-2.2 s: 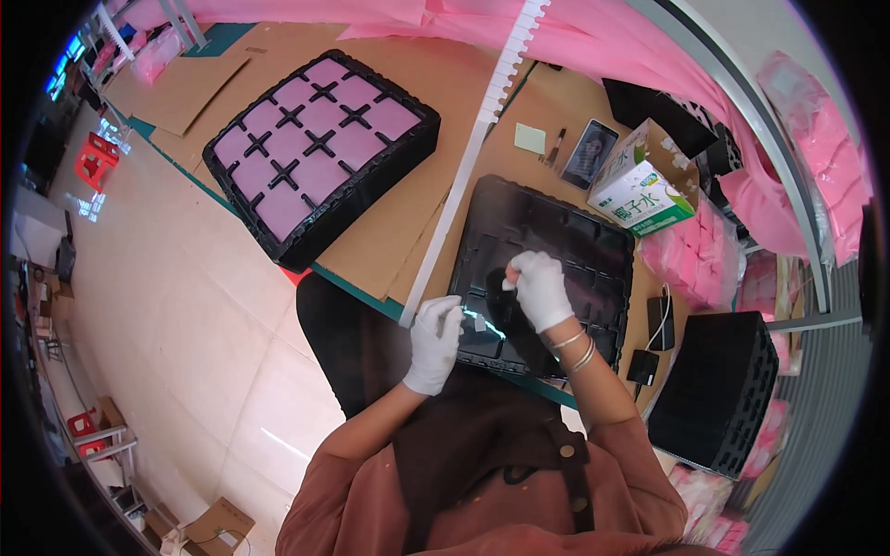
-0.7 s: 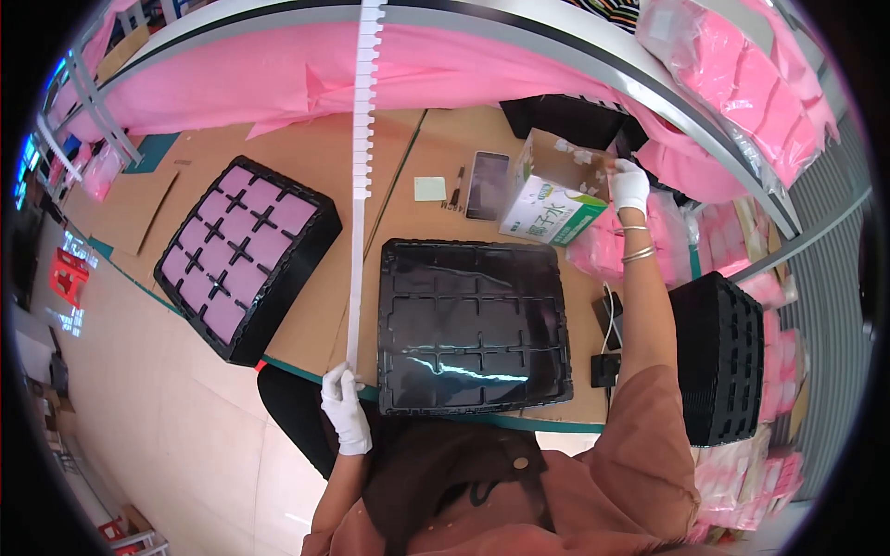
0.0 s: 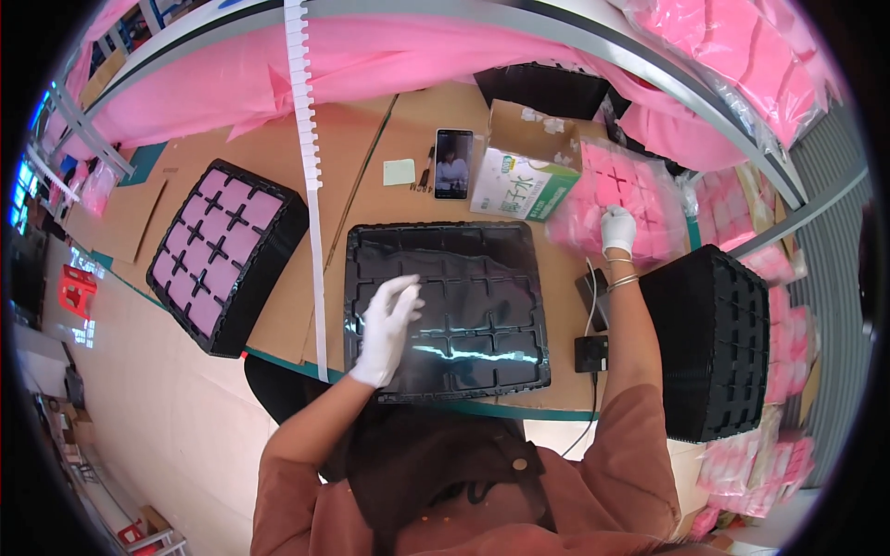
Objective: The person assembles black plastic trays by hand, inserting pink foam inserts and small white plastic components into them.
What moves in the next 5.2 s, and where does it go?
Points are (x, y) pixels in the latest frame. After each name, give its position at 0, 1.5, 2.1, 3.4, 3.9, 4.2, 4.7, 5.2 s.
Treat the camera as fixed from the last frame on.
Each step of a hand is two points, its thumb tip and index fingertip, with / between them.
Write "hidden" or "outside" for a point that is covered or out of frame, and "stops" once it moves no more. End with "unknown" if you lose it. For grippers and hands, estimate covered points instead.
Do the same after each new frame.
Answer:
black plastic tray: (445, 309) (445, 309) (445, 309) (445, 309) (445, 309) (440, 309) (427, 301) (205, 264)
pink foam insert: (619, 195) (443, 293) (447, 309) (442, 310) (444, 311) (440, 309) (427, 301) (206, 262)
left hand: (414, 293)/(418, 282) (338, 297)/(333, 266) (378, 300)/(367, 287) (395, 288)/(378, 257) (390, 354)/(373, 338) (370, 373)/(346, 335) (327, 390)/(304, 371) (183, 350)/(178, 351)
right hand: (603, 211)/(605, 209) (566, 297)/(546, 265) (522, 303)/(530, 293) (517, 239)/(509, 233) (507, 343)/(510, 315) (527, 357)/(536, 314) (581, 329)/(555, 326) (366, 278)/(365, 262)

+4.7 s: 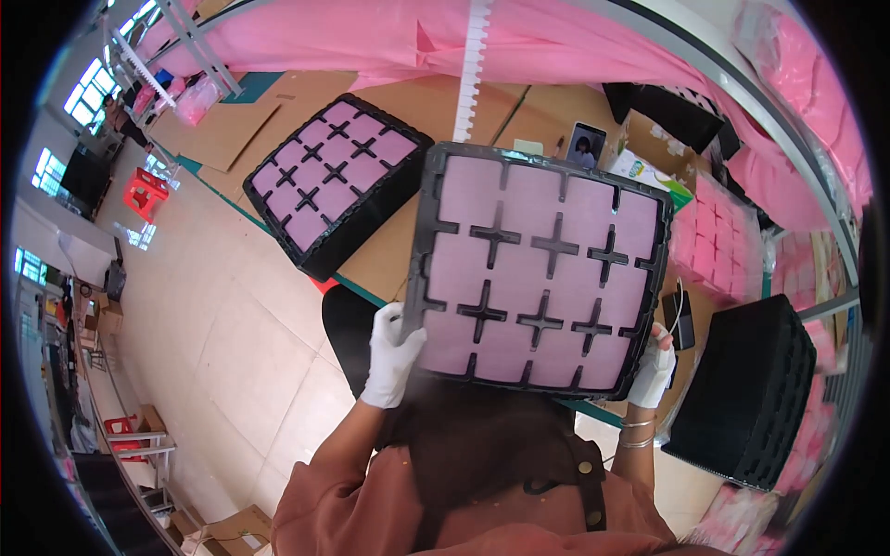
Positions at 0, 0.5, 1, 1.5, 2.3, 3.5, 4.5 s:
black plastic tray: (540, 271) (313, 184) (328, 171) stops
pink foam insert: (540, 271) (313, 183) (328, 170) stops
long white strip of tabs: (469, 90) (469, 90) (469, 90) (460, 85) (456, 96) (437, 146) (409, 145)
left hand: (418, 331)/(400, 307) (264, 258)/(256, 259) (294, 233)/(274, 236) (468, 136)/(475, 147) (410, 278)/(415, 284) (460, 284)/(468, 285) (448, 276)/(450, 278)
right hand: (668, 335)/(643, 328) (483, 236)/(483, 222) (523, 108)/(520, 86) outside outside (482, 322)/(488, 320) (461, 292)/(463, 289)

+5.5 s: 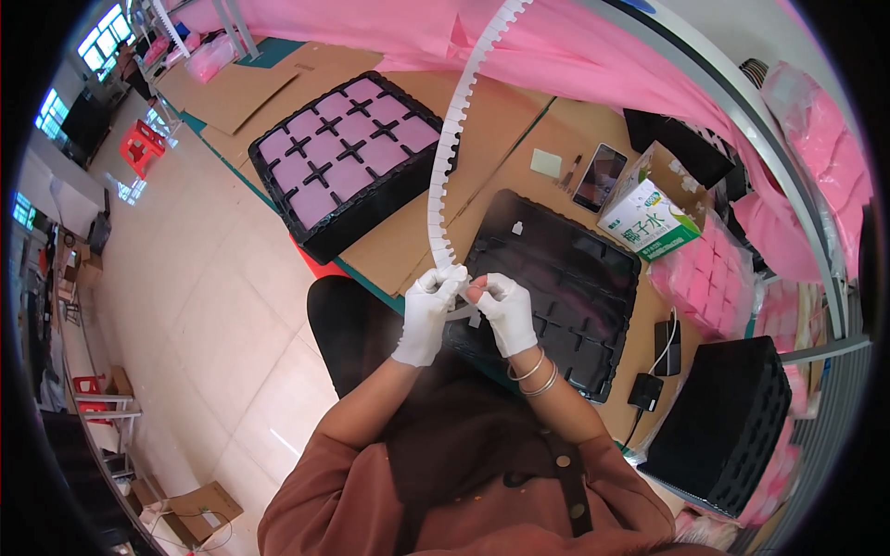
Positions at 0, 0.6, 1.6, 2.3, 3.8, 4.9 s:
long white strip of tabs: (448, 139) (453, 135) (482, 153) (442, 137) (452, 140) (456, 144)
small white tab: hidden (619, 273) (618, 272) (618, 272) (618, 272) (545, 252)
small white tab: hidden hidden (540, 324) (589, 363) (615, 297) hidden
left hand: (457, 272)/(460, 276) (459, 253)/(461, 263) (479, 275)/(481, 279) (434, 269)/(438, 271) (427, 271)/(431, 274) (422, 279)/(426, 284)
right hand: (469, 293)/(473, 289) (618, 273)/(620, 271) (538, 328)/(546, 324) (598, 367)/(600, 359) (623, 302)/(620, 298) (557, 247)/(557, 249)

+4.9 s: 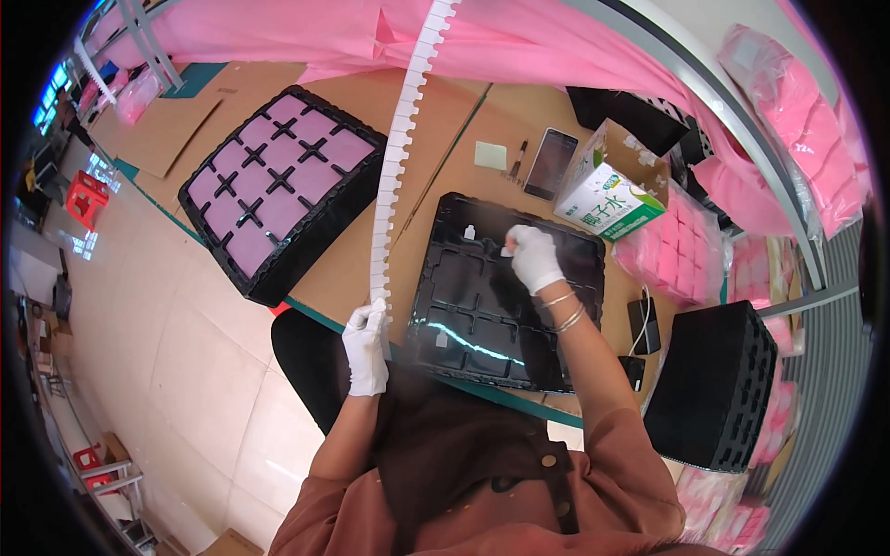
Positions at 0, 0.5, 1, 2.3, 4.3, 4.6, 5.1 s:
long white strip of tabs: (395, 153) (378, 150) (374, 170) (461, 121) (534, 135) stops
small white tab: (470, 232) (475, 234) (470, 277) hidden hidden hidden hidden
left hand: (380, 305)/(386, 308) (389, 310)/(393, 314) (387, 314)/(392, 318) (368, 308)/(353, 298) (473, 277)/(471, 264) (452, 272)/(449, 248) (461, 282)/(460, 268)
right hand: (517, 244)/(518, 246) (482, 229)/(487, 227) (478, 274)/(481, 275) (628, 165)/(627, 165) (581, 310)/(583, 296) (599, 283)/(597, 281) (600, 294)/(600, 292)

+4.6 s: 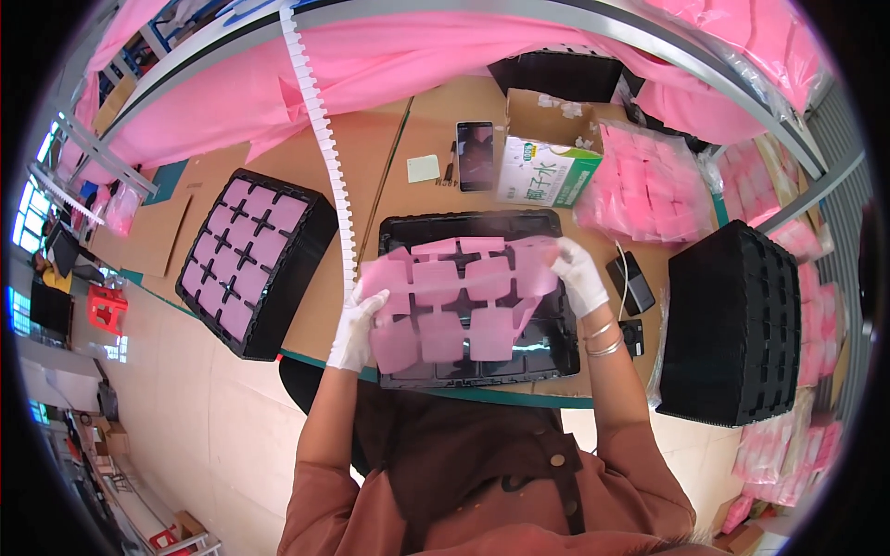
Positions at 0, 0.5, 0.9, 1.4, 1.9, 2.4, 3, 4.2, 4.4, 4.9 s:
black plastic tray: (477, 297) (477, 297) (477, 297) (477, 297) (477, 297) (477, 297) (474, 300) (248, 253) stops
pink foam insert: (456, 299) (467, 288) (476, 299) (474, 297) (473, 297) (476, 295) (472, 301) (246, 253) stops
long white strip of tabs: (330, 167) (330, 167) (330, 167) (330, 167) (330, 167) (330, 167) (330, 167) (338, 175) (339, 168) (314, 186)
left hand: (386, 296)/(384, 274) (402, 301)/(401, 288) (406, 311)/(384, 290) (389, 302)/(365, 284) (453, 277)/(432, 246) (435, 328)/(427, 296) (401, 363)/(378, 331) (229, 329)/(225, 330) (235, 330)/(232, 332) (233, 322)/(230, 328)
right hand: (546, 257)/(547, 255) (558, 267)/(558, 265) (549, 275)/(557, 268) (562, 269)/(575, 263) (530, 230)/(522, 227) (538, 289)/(535, 284) (560, 339)/(572, 302) (358, 271)/(360, 269) (355, 287)/(353, 288) (370, 326)/(368, 324)

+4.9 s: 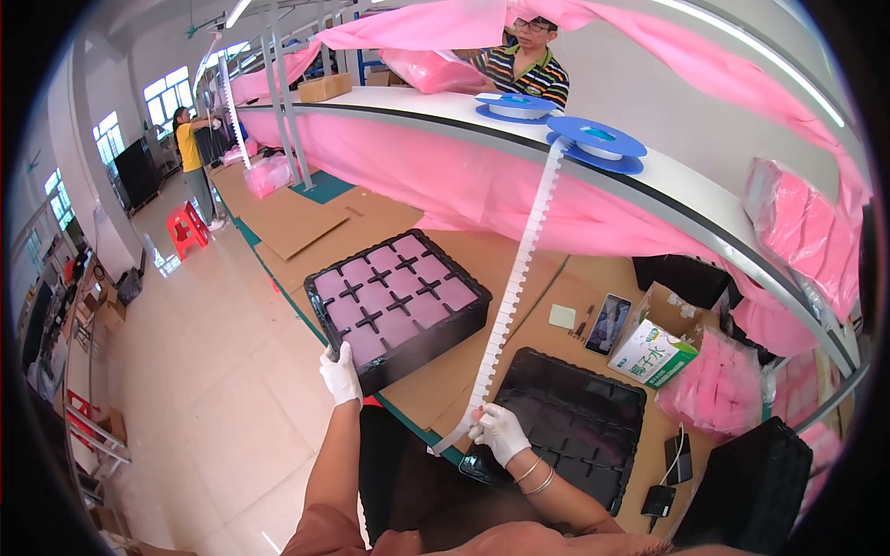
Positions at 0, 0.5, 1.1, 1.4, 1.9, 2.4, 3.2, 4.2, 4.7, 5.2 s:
plastic bag of pink foam: (802, 229) (802, 229) (802, 229) (802, 229) (802, 229) (802, 229) (810, 198) (791, 231) stops
left hand: (344, 345)/(333, 347) (457, 415)/(441, 394) outside outside outside/(481, 540) (476, 437)/(473, 426) (414, 416)/(408, 406) (438, 402)/(434, 393) (494, 365)/(491, 367) (505, 387)/(504, 391)
right hand: (476, 416)/(474, 414) (483, 426)/(480, 426) (479, 431)/(477, 432) (485, 432)/(483, 433) (473, 432)/(471, 432) (530, 417)/(531, 400) (819, 173)/(816, 175) (716, 349)/(725, 321) (493, 449)/(488, 437) (507, 405)/(505, 404)

